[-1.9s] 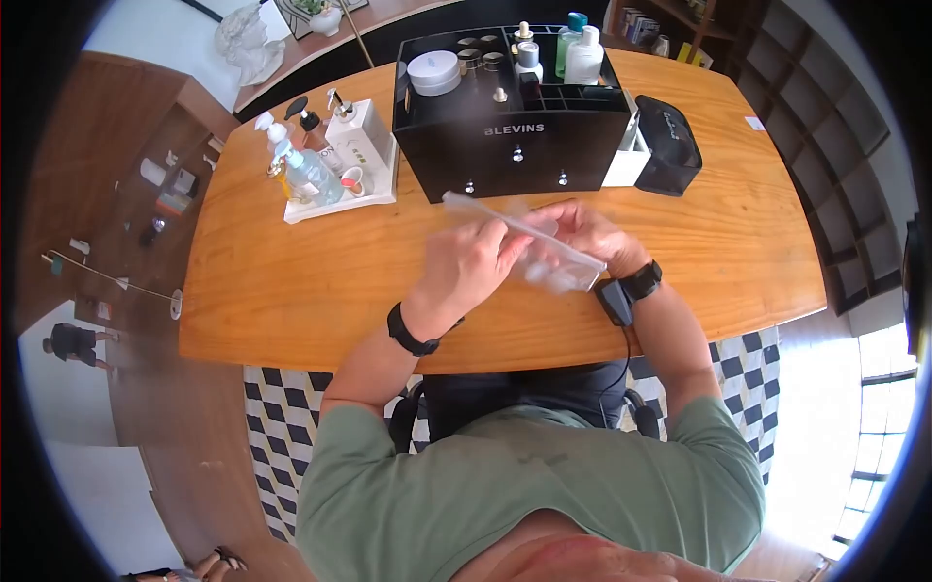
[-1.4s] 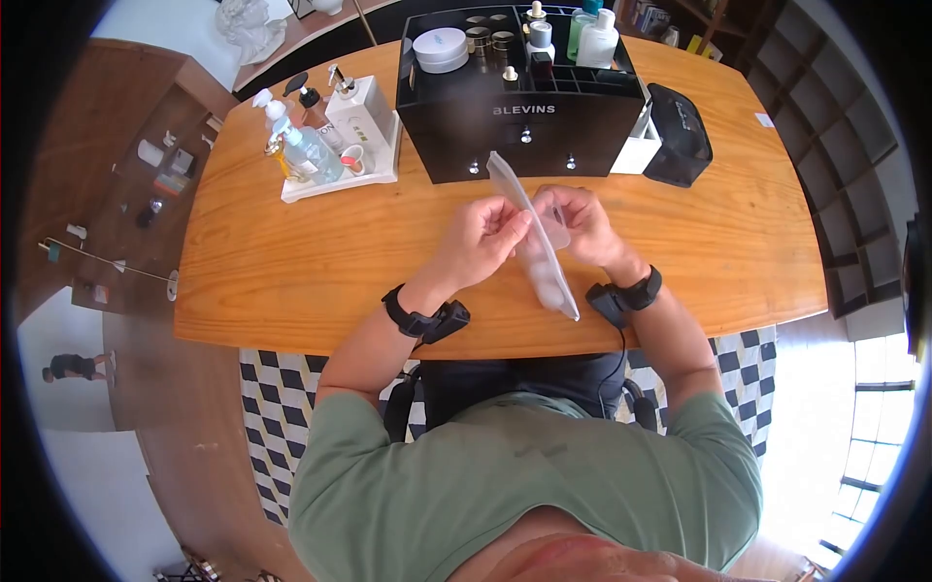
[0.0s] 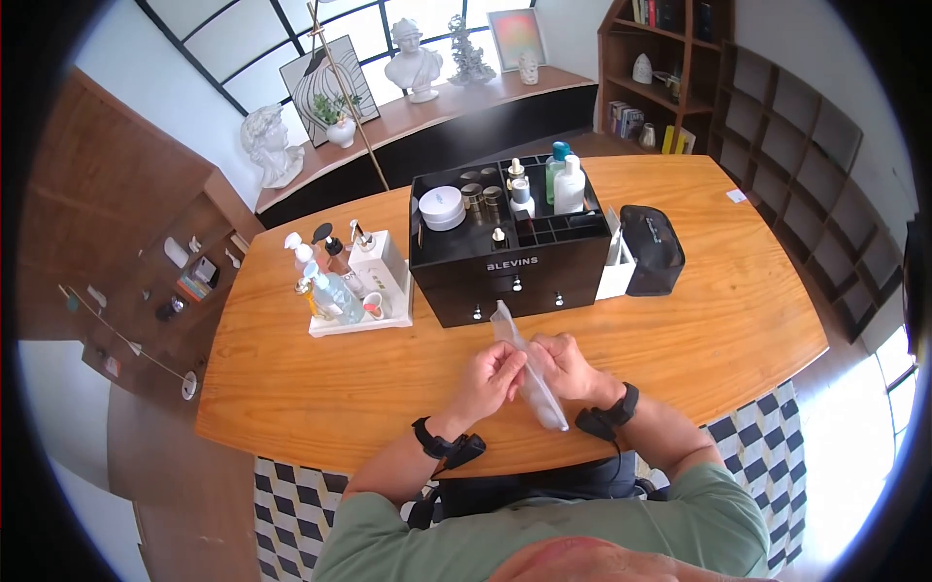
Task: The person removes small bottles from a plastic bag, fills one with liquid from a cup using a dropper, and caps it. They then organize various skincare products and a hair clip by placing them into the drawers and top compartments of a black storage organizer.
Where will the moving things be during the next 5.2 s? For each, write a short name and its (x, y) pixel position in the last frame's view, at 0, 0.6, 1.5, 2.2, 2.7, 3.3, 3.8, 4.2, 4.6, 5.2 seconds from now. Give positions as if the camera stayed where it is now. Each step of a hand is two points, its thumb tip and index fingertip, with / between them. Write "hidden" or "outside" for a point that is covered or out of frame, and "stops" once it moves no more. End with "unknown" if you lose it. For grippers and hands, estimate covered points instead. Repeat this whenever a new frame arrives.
clear plastic zip bag: (532, 372) (531, 376) (530, 376) (530, 377) (528, 354) (523, 363) (517, 373) (514, 343) (508, 344) (507, 348)
left hand: (522, 351)/(524, 366) (517, 351)/(519, 369) (520, 356)/(527, 370) (519, 357)/(523, 372) (489, 348)/(475, 357) (504, 348)/(499, 347) (490, 338)/(485, 337) (474, 342)/(473, 331) (472, 349)/(476, 334) (487, 358)/(485, 340)
right hand: (527, 352)/(527, 364) (525, 355)/(532, 367) (520, 357)/(509, 371) (523, 356)/(526, 370) (551, 315)/(539, 328) (534, 345)/(545, 346) (548, 422)/(553, 400) (567, 343)/(563, 341) (566, 347)/(551, 338) (563, 350)/(555, 347)

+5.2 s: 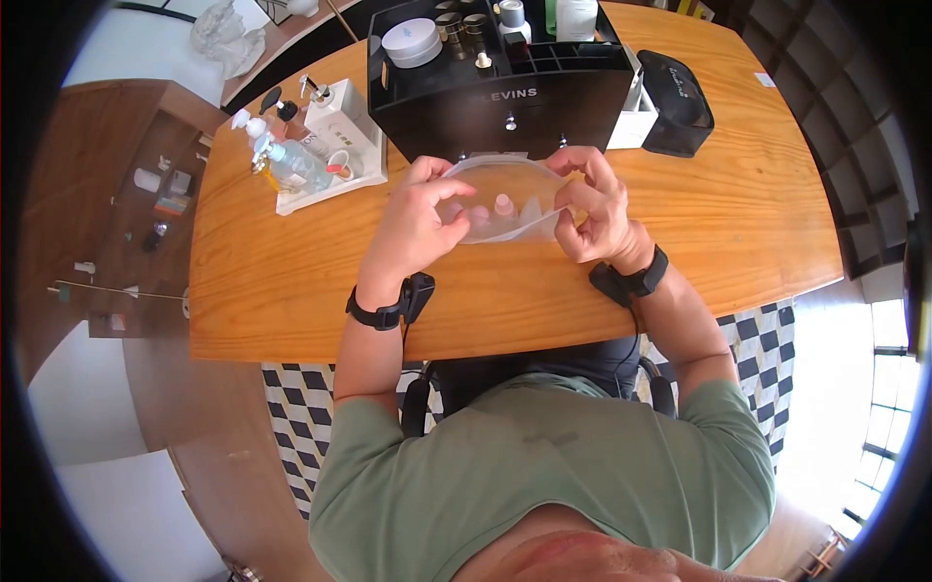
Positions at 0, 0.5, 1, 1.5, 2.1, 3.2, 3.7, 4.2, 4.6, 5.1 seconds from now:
small clear bottle with pink pump: hidden hidden (366, 185) (391, 210) hidden hidden hidden hidden hidden (386, 223)
left hand: (474, 215)/(471, 193) (495, 196)/(488, 184) (330, 175)/(325, 172) (375, 198)/(374, 193) (458, 192)/(454, 182) (482, 208)/(441, 194) (454, 194)/(435, 191) (459, 192)/(431, 192) (459, 212)/(432, 201) (479, 205)/(465, 191)

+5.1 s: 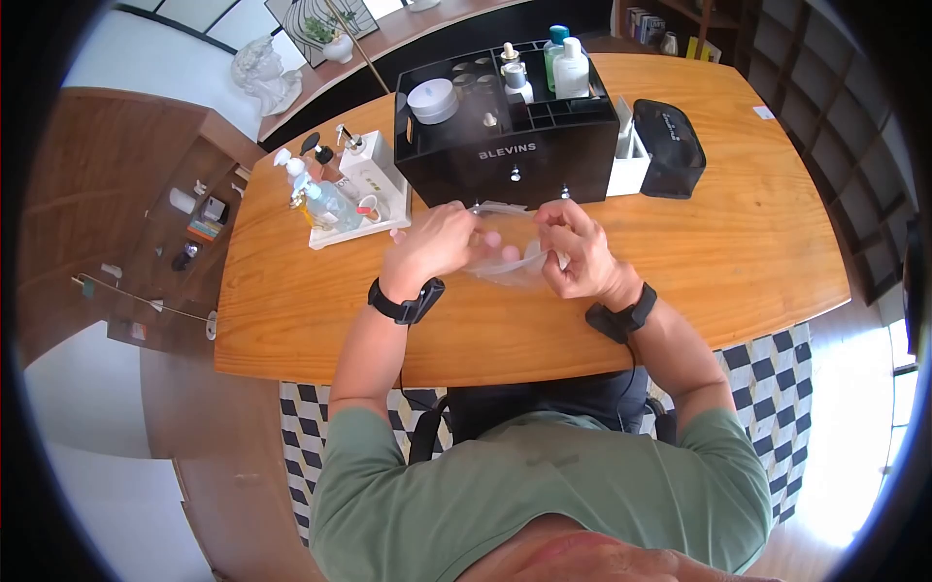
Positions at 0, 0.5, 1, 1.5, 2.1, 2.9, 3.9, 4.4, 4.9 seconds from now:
clear plastic zip bag: (505, 247) (508, 248) (515, 257) (516, 261) (498, 248) (496, 247) (511, 258) (503, 272) (492, 267)
small clear bottle with pink cap: hidden hidden hidden hidden (411, 223) (395, 253) stops
left hand: (487, 246)/(476, 234) (498, 250)/(492, 236) (499, 262)/(512, 241) (508, 251)/(513, 234) (406, 234)/(387, 209) (386, 258)/(383, 249) (508, 266)/(512, 260) (521, 276)/(527, 264) (435, 254)/(426, 229)

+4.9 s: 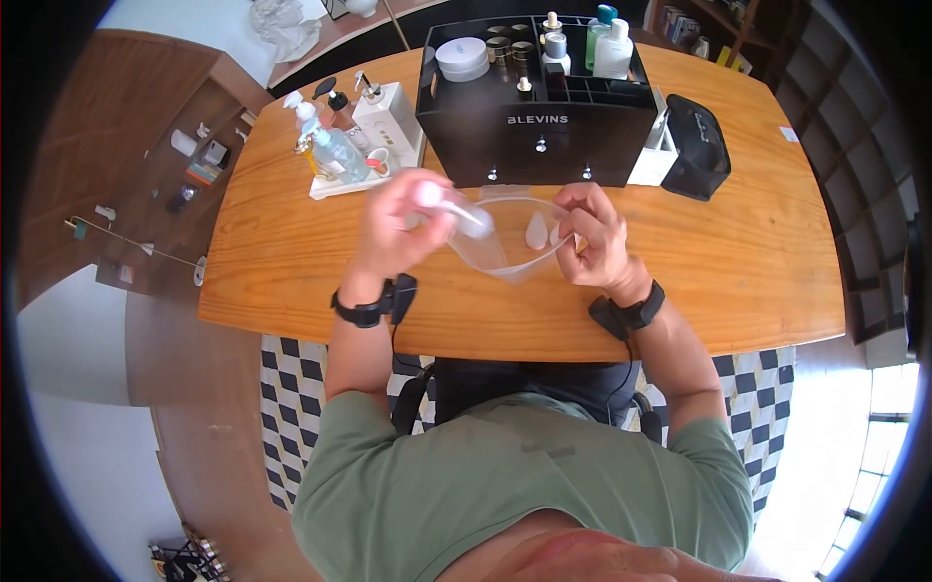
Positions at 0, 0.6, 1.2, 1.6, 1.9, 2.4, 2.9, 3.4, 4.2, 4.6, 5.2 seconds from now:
clear plastic zip bag: (508, 237) (508, 237) (506, 234) (515, 234) (512, 237) (511, 236) (529, 224) (529, 221) (529, 215) (526, 222) (528, 213)
small clear bottle with pink cap: (457, 211) (376, 214) (386, 217) stops
frosted squeeze tube with pink cap: (536, 231) (537, 230) (540, 229) (538, 236) (540, 242) (477, 216) (453, 202) (454, 205) stops
frosted squeeze tube with pink cap: hidden hidden hidden hidden hidden (559, 237) hidden hidden hidden hidden (467, 171)
left hand: (452, 215)/(445, 187) (373, 214)/(367, 203) (376, 208)/(362, 185) (523, 237)/(537, 230) (534, 238)/(541, 231) (463, 220)/(459, 201) (446, 196)/(445, 189) (447, 208)/(451, 207) (554, 235)/(550, 237) (554, 243)/(556, 239) (482, 199)/(480, 160)
right hand: (574, 233)/(569, 234) (576, 233)/(567, 233) (574, 236)/(563, 231) (571, 236)/(565, 235) (569, 237)/(561, 236) (578, 230)/(573, 231) (605, 215)/(599, 215) (605, 215)/(601, 217) (591, 233)/(584, 232) (582, 237)/(576, 237) (605, 213)/(599, 215)

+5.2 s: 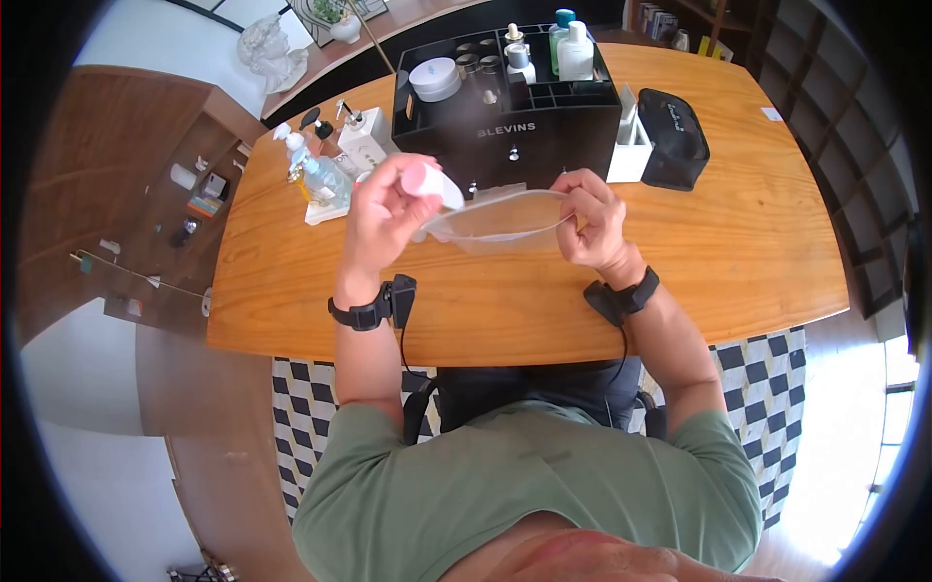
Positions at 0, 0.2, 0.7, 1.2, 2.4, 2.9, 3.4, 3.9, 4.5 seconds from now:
clear plastic zip bag: (501, 220) (518, 225) (532, 235) (531, 244) (530, 259) (528, 262) (528, 253) (516, 242) (496, 253)
frosted squeeze tube with pink cap: (434, 185) (442, 183) (470, 211) (493, 225) (493, 213) stops
left hand: (451, 210)/(446, 174) (448, 191)/(440, 166) (478, 219)/(468, 202) (496, 232)/(490, 218) (511, 231)/(493, 211) (509, 223)/(486, 206) (475, 257)/(469, 227) (456, 247)/(465, 237) (421, 254)/(424, 243)
right hand: (576, 212)/(569, 214) (591, 210)/(588, 211) (600, 211)/(594, 209) (595, 214)/(588, 214) (603, 216)/(595, 214) (597, 213)/(595, 213) (600, 207)/(595, 207) (573, 193)/(571, 180) (547, 219)/(551, 224)

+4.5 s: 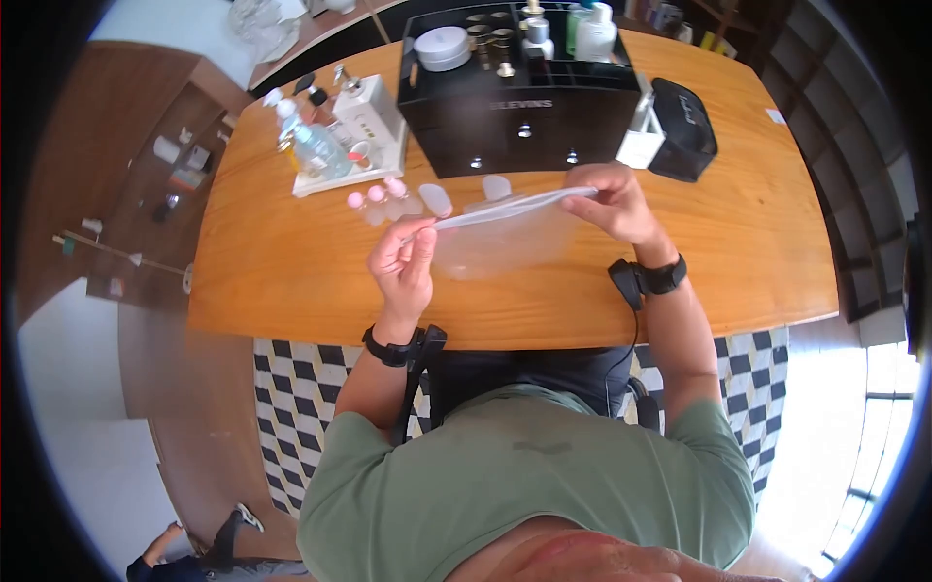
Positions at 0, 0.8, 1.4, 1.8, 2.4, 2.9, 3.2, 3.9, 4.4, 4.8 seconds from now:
clear plastic zip bag: (507, 234) (529, 257) (527, 266) (517, 257) (504, 259) (495, 267) (485, 266) (483, 269) (399, 184) (318, 48)
left hand: (426, 233)/(430, 221) (522, 238)/(517, 228) (536, 234)/(529, 225) (522, 239)/(500, 232) (499, 243)/(473, 240) (472, 254)/(440, 261) (443, 252)/(404, 264) (454, 270)/(427, 253) (314, 203)/(320, 211) (267, 42)/(272, 52)
right hand: (562, 202)/(565, 207) (547, 233)/(549, 236) (551, 233)/(552, 234) (546, 239)/(556, 242) (536, 237)/(540, 237) (534, 239)/(542, 244) (537, 238)/(543, 243) (529, 244)/(541, 248) (543, 237)/(537, 238) (530, 253)/(529, 250)

